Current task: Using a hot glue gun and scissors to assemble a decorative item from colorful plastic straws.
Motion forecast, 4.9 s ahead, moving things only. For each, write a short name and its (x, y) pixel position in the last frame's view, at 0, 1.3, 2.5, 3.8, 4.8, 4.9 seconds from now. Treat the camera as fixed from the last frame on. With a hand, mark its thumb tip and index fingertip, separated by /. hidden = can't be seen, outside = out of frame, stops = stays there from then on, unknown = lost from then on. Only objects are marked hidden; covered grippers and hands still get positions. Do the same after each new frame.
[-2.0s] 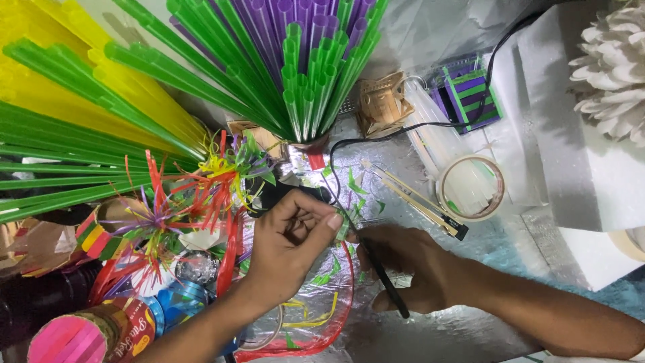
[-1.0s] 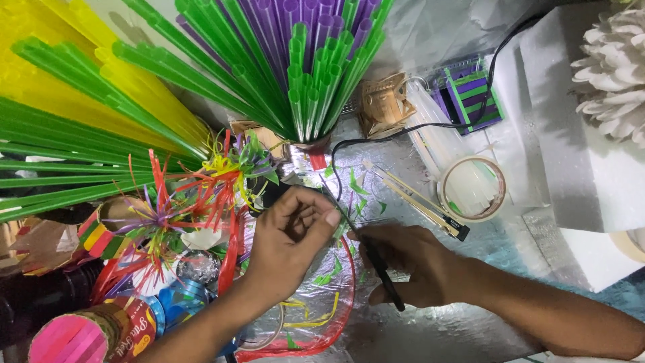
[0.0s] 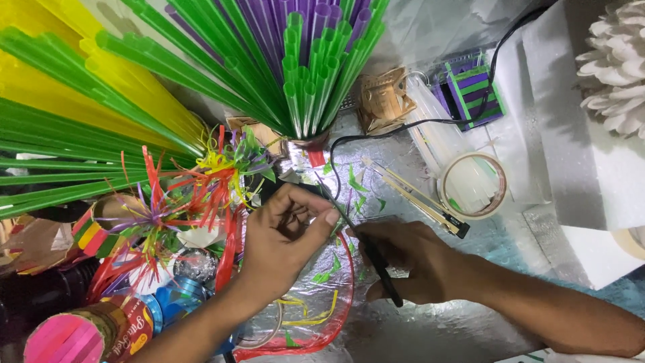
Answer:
black-handled scissors: (366, 245) (379, 237) (403, 209) (368, 249) stops
small green straw piece: (337, 228) (340, 219) (363, 227) (340, 209) stops
left hand: (334, 216)/(329, 213) (335, 217)/(334, 208) (361, 239)/(358, 212) (336, 215)/(329, 209) stops
right hand: (368, 299)/(353, 229) (372, 291)/(364, 220) (380, 242)/(384, 215) (357, 299)/(355, 241) stops

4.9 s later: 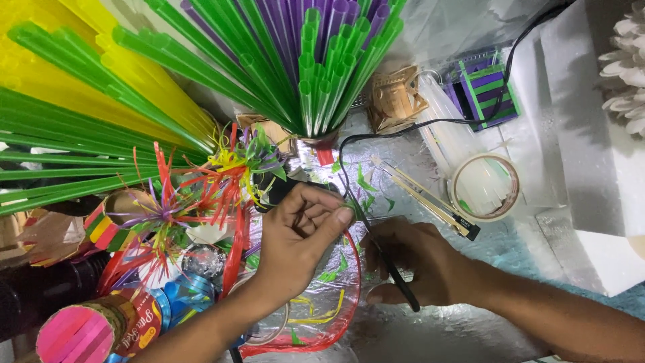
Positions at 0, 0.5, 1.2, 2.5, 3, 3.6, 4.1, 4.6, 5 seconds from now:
left hand: (347, 217)/(337, 210) (346, 214)/(335, 211) (339, 212)/(333, 213) (336, 211)/(334, 214) (334, 208)/(332, 212) (339, 211)/(334, 214) (336, 210)/(335, 216) (338, 210)/(336, 206) (342, 213)/(337, 208)

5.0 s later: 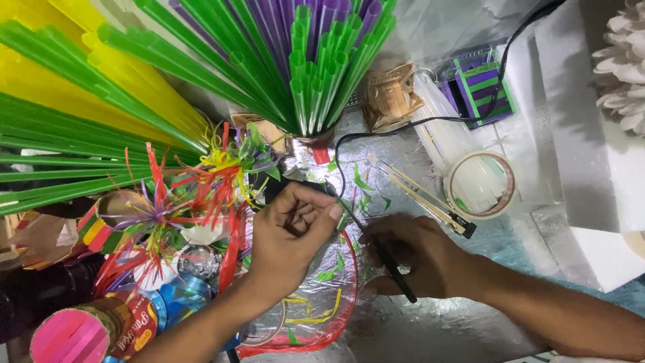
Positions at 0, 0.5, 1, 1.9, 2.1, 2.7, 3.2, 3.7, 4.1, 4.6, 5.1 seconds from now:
black-handled scissors: (375, 242) (373, 240) (373, 241) (373, 241) (373, 240) (373, 240) (389, 220) (384, 237) (380, 243) stops
small green straw piece: (343, 215) (343, 211) (344, 213) (345, 216) (344, 217) (344, 216) (337, 211) (338, 216) (359, 228) (353, 219) (365, 233)
pale yellow utility knife: (426, 200) (426, 200) (426, 200) (426, 200) (426, 200) (426, 200) (426, 200) (426, 200) (426, 200) (407, 188) (419, 207)
left hand: (338, 212)/(333, 208) (335, 208)/(337, 208) (340, 209)/(338, 211) (340, 214)/(336, 213) (340, 215)/(336, 214) (340, 215)/(336, 216) (330, 209)/(337, 193) (328, 216)/(323, 206) (348, 231)/(338, 226) (346, 221)/(351, 212) (361, 231)/(361, 225)
right hand: (366, 293)/(362, 236) (367, 291)/(363, 237) (365, 292)/(364, 238) (366, 296)/(364, 237) (367, 293)/(363, 236) (369, 291)/(366, 238) (378, 266)/(381, 214) (399, 257)/(379, 228) (402, 255)/(376, 231) (411, 200)/(405, 178) (416, 213)/(409, 210)

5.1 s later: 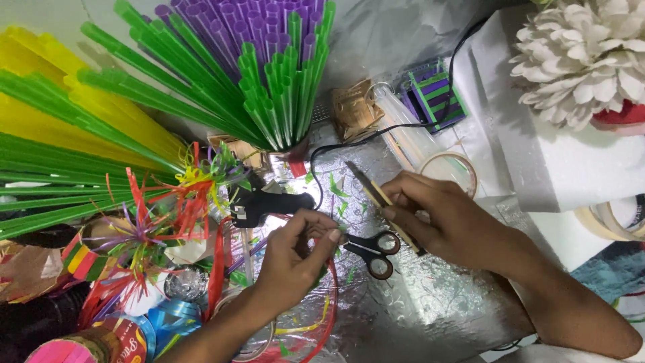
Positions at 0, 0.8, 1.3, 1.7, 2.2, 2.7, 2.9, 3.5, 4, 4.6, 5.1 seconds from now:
small green straw piece: (342, 237) (337, 233) (335, 235) (344, 235) (341, 233) (341, 233) (335, 230) (375, 194) (379, 184) (350, 172) (356, 175)
pale yellow utility knife: (386, 207) (361, 207) (385, 205) (409, 199) (426, 216) (439, 216) (427, 223) (431, 187) (431, 189) (428, 174) (423, 173)
left hand: (338, 235)/(338, 230) (330, 233)/(330, 231) (330, 240)/(330, 236) (339, 239)/(340, 232) (337, 238)/(336, 231) (334, 234)/(334, 227) (328, 235)/(328, 226) (370, 197)/(368, 191) (376, 188)/(376, 177) (352, 175)/(351, 166) (357, 181)/(354, 171)
right hand: (386, 213)/(379, 212) (378, 228)/(351, 189) (381, 220)/(371, 205) (408, 215)/(430, 223) (426, 234)/(442, 237) (435, 235)/(422, 213) (405, 234)/(391, 219) (416, 202)/(393, 184) (419, 200)/(400, 185) (415, 196)/(412, 148) (410, 188)/(388, 179)

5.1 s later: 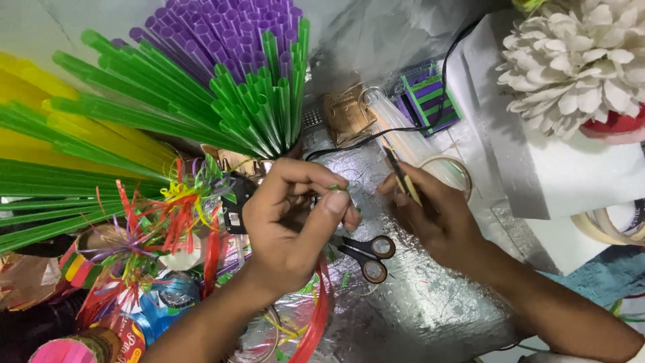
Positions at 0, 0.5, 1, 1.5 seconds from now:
black-handled scissors: (358, 251) (358, 251) (351, 252) (391, 219)
small green straw piece: (340, 189) (341, 188) (352, 184) (334, 181)
pale yellow utility knife: (407, 187) (368, 201) (381, 202) (381, 202)
left hand: (341, 194)/(338, 184) (344, 195)/(340, 186) (360, 199)/(359, 178) (340, 193)/(338, 193)
right hand: (400, 196)/(380, 185) (377, 211)/(359, 180) (347, 270)/(338, 233) (399, 238)/(394, 221)

